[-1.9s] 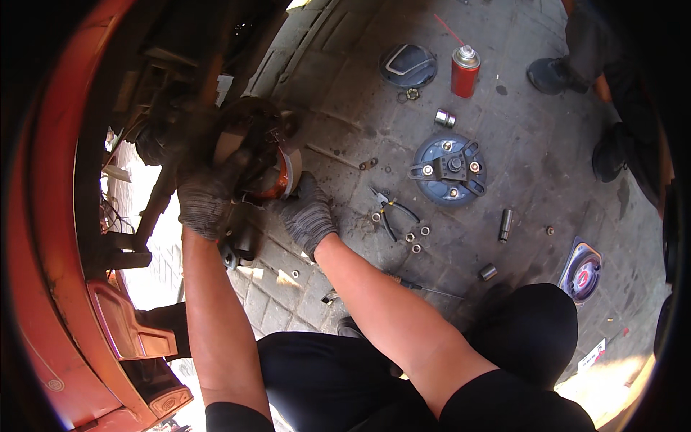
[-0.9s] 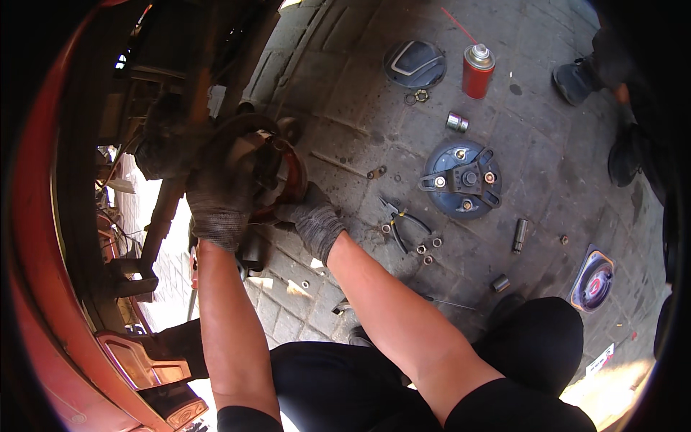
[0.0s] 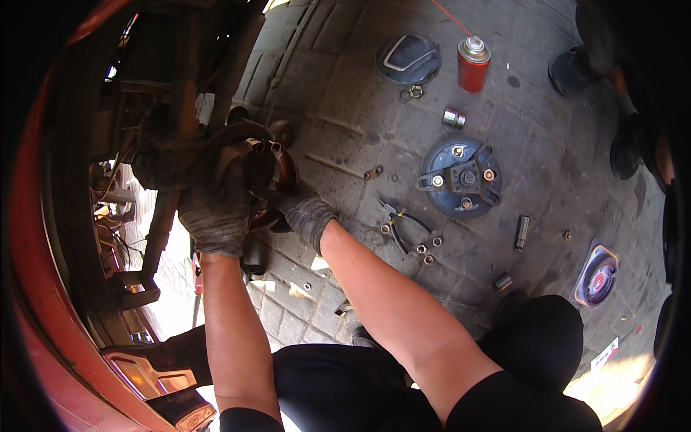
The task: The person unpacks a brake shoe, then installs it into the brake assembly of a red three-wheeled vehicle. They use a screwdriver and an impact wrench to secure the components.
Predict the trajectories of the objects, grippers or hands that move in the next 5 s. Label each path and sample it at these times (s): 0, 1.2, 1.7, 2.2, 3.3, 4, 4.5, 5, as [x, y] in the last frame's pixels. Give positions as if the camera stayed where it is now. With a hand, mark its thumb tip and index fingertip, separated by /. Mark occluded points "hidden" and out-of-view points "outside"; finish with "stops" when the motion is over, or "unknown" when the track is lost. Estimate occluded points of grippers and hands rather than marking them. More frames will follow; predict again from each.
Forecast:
curved brake shoe with red web: [285, 178] [280, 177] [275, 182] [273, 195] [272, 199] [279, 194] [282, 185] [286, 176]
curved brake shoe with tan lining: [230, 154] [227, 154] [227, 152] [226, 154] [216, 167] [224, 162] [227, 163] [235, 156]
left hand: [235, 162]/[221, 146] [232, 159]/[209, 144] [237, 156]/[212, 142] [232, 162]/[214, 148] [233, 220]/[225, 214] [258, 204]/[256, 198] [262, 197]/[252, 194] [272, 192]/[263, 185]
right hand: [262, 189]/[266, 187] [257, 190]/[270, 185] [259, 168]/[261, 153] [264, 148]/[264, 145] [263, 161]/[265, 143] [269, 165]/[262, 143] [269, 164]/[267, 147] [267, 177]/[277, 164]

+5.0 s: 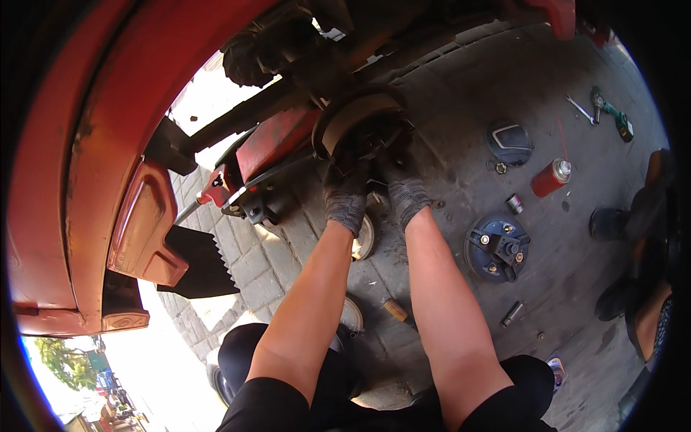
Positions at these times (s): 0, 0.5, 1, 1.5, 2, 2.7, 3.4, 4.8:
curved brake shoe with red web: [383, 158] [390, 154] [384, 156] [379, 160] [379, 160] [387, 156] [395, 151] [394, 151]
long screwdriver with orange handle: [408, 320] [408, 320] [408, 320] [408, 320] [408, 320] [408, 320] [440, 203] [413, 218]
left hand: [365, 161]/[358, 151] [366, 159]/[360, 149] [355, 163]/[335, 155] [344, 151]/[327, 144] [341, 150]/[330, 148] [361, 159]/[343, 145] [373, 158]/[360, 144] [371, 161]/[359, 149]
right hand: [374, 147]/[379, 143] [371, 247]/[375, 236] [408, 135]/[419, 115] [387, 110]/[399, 92] [391, 114]/[398, 98] [391, 233]/[400, 234] [442, 192]/[459, 180] [461, 246]/[452, 222]

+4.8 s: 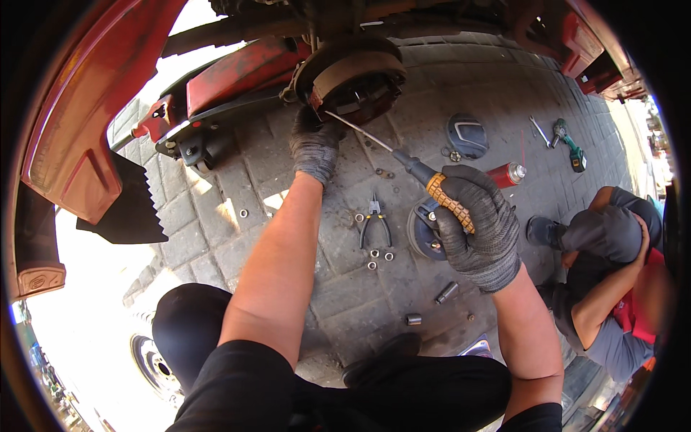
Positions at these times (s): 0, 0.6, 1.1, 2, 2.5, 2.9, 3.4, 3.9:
curved brake shoe with red web: [368, 110] [368, 114] [365, 113] [361, 113] [362, 115] [362, 115] [349, 118] [349, 118]
long screwdriver with orange handle: [415, 167] [393, 169] [392, 170] [444, 210] [398, 161] [433, 161] [481, 162] [443, 146]
left hand: [338, 115]/[328, 101] [331, 106]/[325, 96] [328, 108]/[319, 103] [328, 112]/[317, 99] [391, 156]/[384, 168] [400, 173]/[394, 149] [320, 114]/[285, 54] [324, 107]/[289, 55]
right hand: [442, 209]/[444, 182] [420, 218]/[413, 193] [421, 223]/[409, 189] [465, 233]/[464, 211] [438, 137]/[441, 128] [361, 189]/[369, 177] [458, 145]/[452, 139] [426, 112]/[419, 119]

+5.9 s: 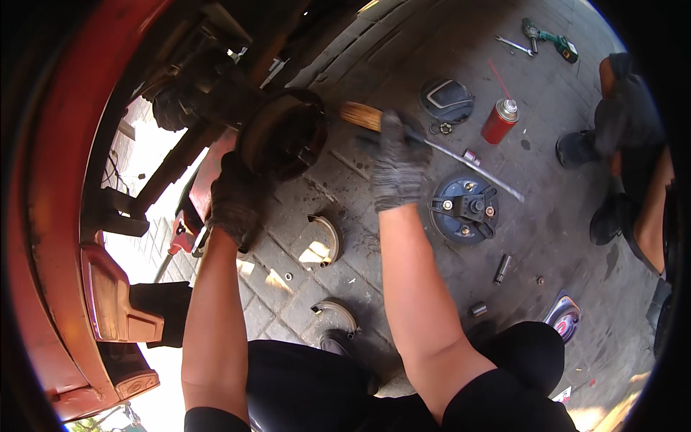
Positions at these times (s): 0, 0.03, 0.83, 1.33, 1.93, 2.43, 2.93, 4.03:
long screwdriver with orange handle: [408, 132] [417, 141] [391, 164] [343, 165] [376, 109] [386, 149] [383, 110] [378, 296]
left hand: [274, 170]/[241, 160] [275, 171]/[241, 162] [280, 165]/[242, 158] [278, 165]/[240, 159] [268, 163]/[242, 162] [259, 171]/[246, 164] [261, 161]/[248, 162] [264, 158]/[248, 142]
right hand: [387, 114]/[377, 114] [400, 122]/[387, 122] [368, 142]/[364, 143] [330, 143]/[334, 144] [344, 91]/[347, 94] [363, 127]/[367, 124] [359, 99]/[360, 105] [383, 296]/[388, 290]

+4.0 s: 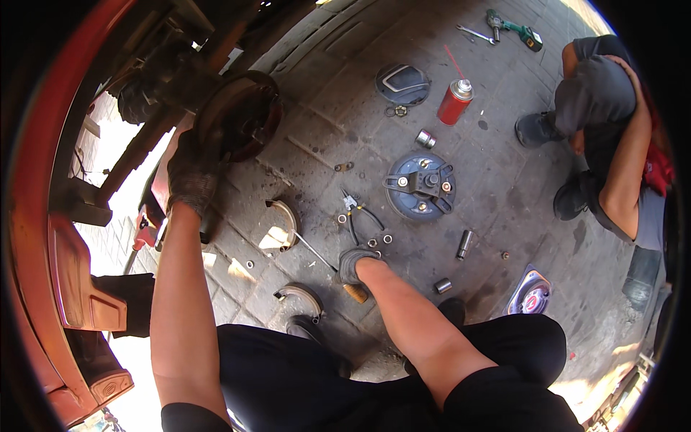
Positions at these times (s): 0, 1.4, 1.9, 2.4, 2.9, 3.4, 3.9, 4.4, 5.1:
long screwdriver with orange handle: [338, 275] [291, 248] stops
black and yellow snap-ring pliers: [354, 210] [354, 210] hidden hidden hidden hidden [352, 207] [352, 207] [373, 199]
small two-hole metal retaining plate: [343, 166] [311, 117] [277, 103] [277, 103] [278, 105] hidden hidden hidden hidden
left hand: [222, 143]/[206, 129] [220, 140]/[205, 140] [224, 152]/[210, 146] [225, 138]/[203, 143] [219, 143]/[204, 140] [220, 134]/[205, 135] [223, 170]/[202, 172] [303, 199]/[287, 192] [356, 198]/[355, 188]
right hand: [346, 279]/[351, 274] [311, 119]/[312, 114] [278, 107]/[279, 100] [273, 108]/[279, 100] [267, 110]/[275, 94] [329, 181]/[334, 176] [349, 228]/[354, 208] [352, 231]/[361, 208] [386, 214]/[374, 206]

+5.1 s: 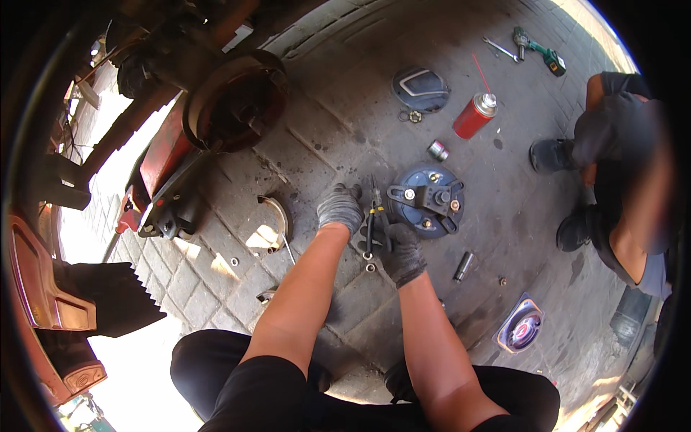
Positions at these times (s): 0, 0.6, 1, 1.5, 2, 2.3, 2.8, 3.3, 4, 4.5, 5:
black and yellow snap-ring pliers: [377, 211] [367, 182] [350, 184] [339, 193] [348, 191] [348, 189] [346, 190] [344, 192] [333, 165] [302, 114] [305, 112]
small dark circlip: hidden hidden [336, 142] [322, 140] [324, 142] [325, 140] [327, 143] [321, 140] [311, 121] [290, 84] [291, 84]
left hand: [355, 204]/[355, 193] [357, 197]/[351, 189] [325, 146]/[322, 138] [318, 142]/[317, 136] [318, 142]/[317, 135] [317, 140]/[317, 133] [317, 140]/[318, 134] [315, 137]/[317, 132] [312, 128]/[309, 119] [305, 103]/[304, 95] [315, 99]/[307, 90]
right hand: [387, 226]/[375, 216] [398, 197]/[376, 184] [384, 159]/[380, 171] [386, 167]/[377, 173] [389, 173]/[379, 175] [390, 172]/[379, 175] [383, 174]/[378, 175] [376, 174]/[372, 179] [355, 154]/[356, 160] [324, 119]/[331, 120] [325, 118]/[329, 121]

